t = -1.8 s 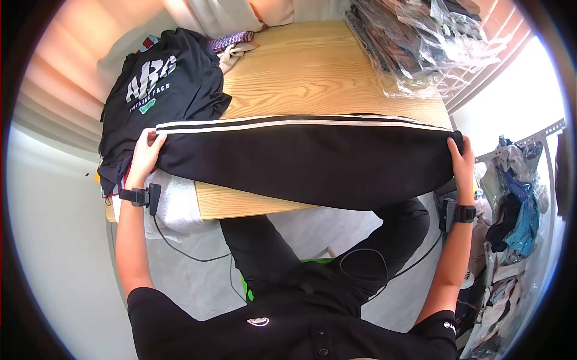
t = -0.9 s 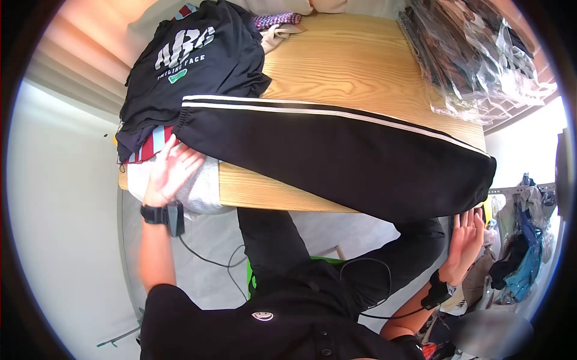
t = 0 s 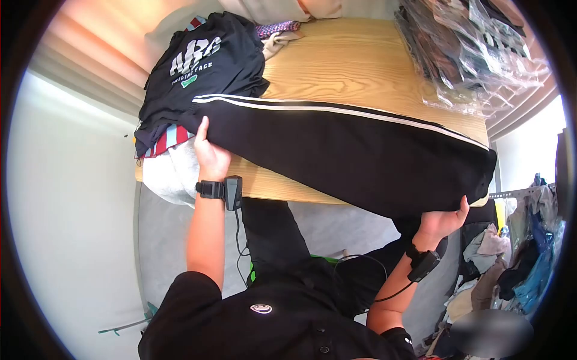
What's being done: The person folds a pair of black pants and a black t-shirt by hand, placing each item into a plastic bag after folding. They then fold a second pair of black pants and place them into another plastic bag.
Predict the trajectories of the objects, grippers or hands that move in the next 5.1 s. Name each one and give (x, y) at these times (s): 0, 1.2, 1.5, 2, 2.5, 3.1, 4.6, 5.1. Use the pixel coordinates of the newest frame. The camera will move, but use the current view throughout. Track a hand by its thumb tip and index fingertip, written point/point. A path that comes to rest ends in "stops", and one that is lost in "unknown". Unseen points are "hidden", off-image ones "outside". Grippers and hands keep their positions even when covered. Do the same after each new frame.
black pants with white side stripes: (347, 151) (383, 155) (324, 135) (323, 132) (335, 133) (349, 118) (364, 115) (365, 116)
left hand: (207, 116)/(220, 107) (356, 182)/(357, 143) (343, 196)/(344, 166) (291, 207)/(304, 198) (292, 151)/(299, 113) (313, 185)/(334, 154) (325, 180)/(339, 148) (326, 181)/(341, 149)
right hand: (465, 199)/(463, 176) (403, 190)/(402, 167) (300, 181)/(310, 143) (298, 179)/(313, 144) (316, 197)/(316, 158) unknown

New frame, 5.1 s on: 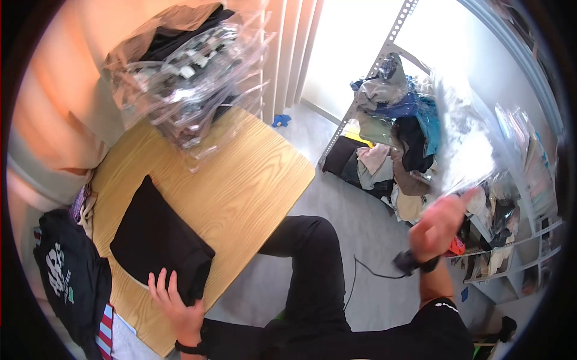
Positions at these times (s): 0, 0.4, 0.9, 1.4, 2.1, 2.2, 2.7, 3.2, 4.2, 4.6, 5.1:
black pants with white side stripes: (162, 241) (137, 266) (126, 286) (141, 282) (141, 282) (141, 282) (141, 282) (157, 260) (259, 311) (224, 340) (223, 339)
clear plastic bag: (464, 139) (225, 281) (207, 284) (253, 271) (113, 246) (112, 240) (108, 238) (116, 266) (116, 266) (129, 261) (125, 256)
left hand: (195, 296)/(176, 273) (200, 294)/(176, 274) (201, 305)/(197, 300) (217, 322)/(242, 300) (101, 296)/(96, 280) (96, 288)/(94, 277) (81, 280)/(82, 274) (162, 314)/(161, 302) (172, 325)/(168, 313) (159, 309)/(149, 293) (150, 308)/(149, 294)
right hand: (427, 209)/(428, 210) outside outside outside outside outside outside (183, 237)/(184, 203) (311, 297)/(279, 285) (269, 319)/(233, 310) (265, 324)/(232, 320)

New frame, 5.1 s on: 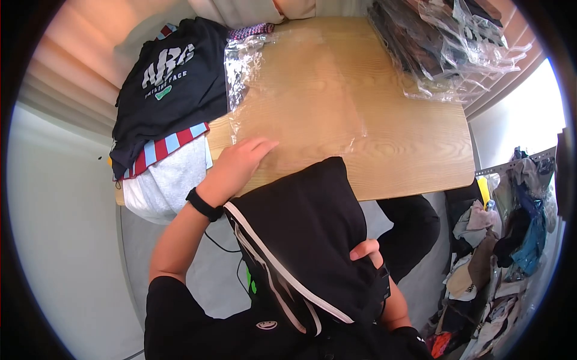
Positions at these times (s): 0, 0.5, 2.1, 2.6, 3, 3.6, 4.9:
black pants with white side stripes: (311, 238) hidden (302, 148) (251, 87) (256, 70) hidden outside
clear plastic bag: (296, 94) (295, 109) (264, 98) (249, 97) (259, 78) hidden outside
left hand: (260, 155)/(275, 143) (255, 164)/(270, 151) (331, 206)/(331, 185) (325, 206)/(319, 169) (320, 203)/(332, 182) (321, 203)/(334, 188) (309, 201)/(314, 172)

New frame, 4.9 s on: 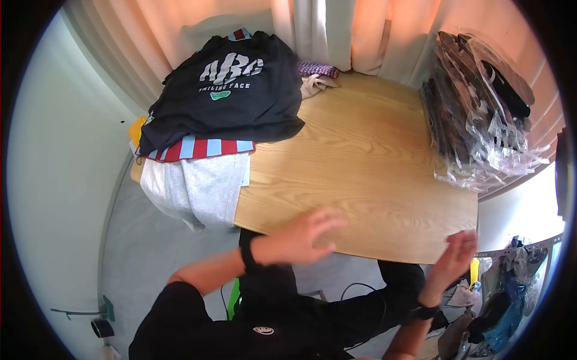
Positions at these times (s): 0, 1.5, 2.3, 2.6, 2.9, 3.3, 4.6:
black ABC print t-shirt: (227, 85) (265, 166) (350, 219) (351, 210) (348, 215) (326, 228) (316, 199)
left hand: (332, 245)/(344, 222) (287, 244)/(303, 235) (261, 209)/(261, 192) (261, 169)/(261, 162) (227, 129)/(227, 129) (143, 164)/(144, 161) (209, 165)/(204, 136)
right hand: (458, 235)/(466, 228) (351, 247)/(353, 216) (441, 230)/(453, 209) (399, 162)/(405, 140) (398, 173)/(400, 158) (469, 239)/(477, 204) (384, 178)/(392, 156)

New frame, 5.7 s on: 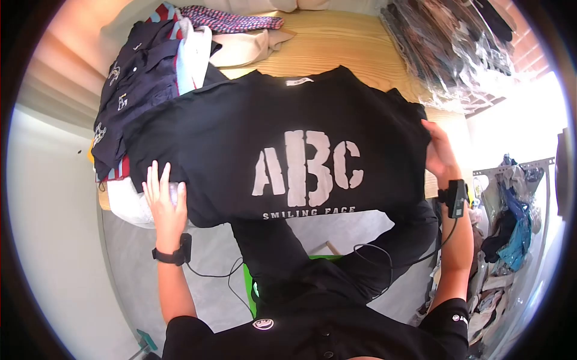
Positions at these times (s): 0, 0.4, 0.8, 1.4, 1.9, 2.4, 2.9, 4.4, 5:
black ABC print t-shirt: (302, 157) (306, 158) (302, 157) (313, 157) (313, 159) (308, 157) (364, 182) (263, 185) (231, 163)
left hand: (183, 184)/(170, 163) (183, 185)/(169, 164) (214, 164)/(209, 141) (336, 130)/(330, 92) (333, 134)/(333, 92) (330, 133)/(332, 92) (462, 109)/(434, 111) (112, 76)/(123, 62) (124, 148)/(125, 148)
right hand: (425, 120)/(411, 117) (451, 131)/(446, 121) (458, 138)/(454, 132) (461, 131)/(455, 128) (463, 131)/(459, 121) (447, 149)/(452, 147) (454, 125)/(456, 107) (310, 274)/(306, 257) (284, 142)/(297, 106)

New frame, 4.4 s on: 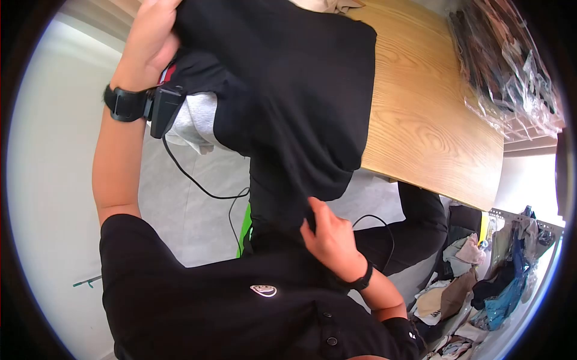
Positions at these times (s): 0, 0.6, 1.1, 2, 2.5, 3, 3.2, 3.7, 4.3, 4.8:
black ABC print t-shirt: (298, 99) (271, 98) (267, 88) (388, 102) (388, 101) (383, 100) (382, 99) (385, 96) (386, 98) (389, 98)
left hand: outside (174, 57)/(175, 59) (185, 47)/(195, 47) (307, 31)/(305, 33) (309, 29)/(306, 33) (308, 28)/(308, 31) (308, 27)/(306, 33) (305, 23)/(304, 26) (306, 34)/(308, 27) (308, 43)/(311, 36)
right hand: (310, 221)/(313, 199) (328, 79)/(349, 56) (343, 43)/(340, 42) (431, 61)/(435, 44) (422, 59)/(426, 55) (417, 55)/(418, 51) (417, 50)/(419, 47) (432, 40)/(435, 39) (427, 48)/(429, 46) (428, 45)/(430, 44)

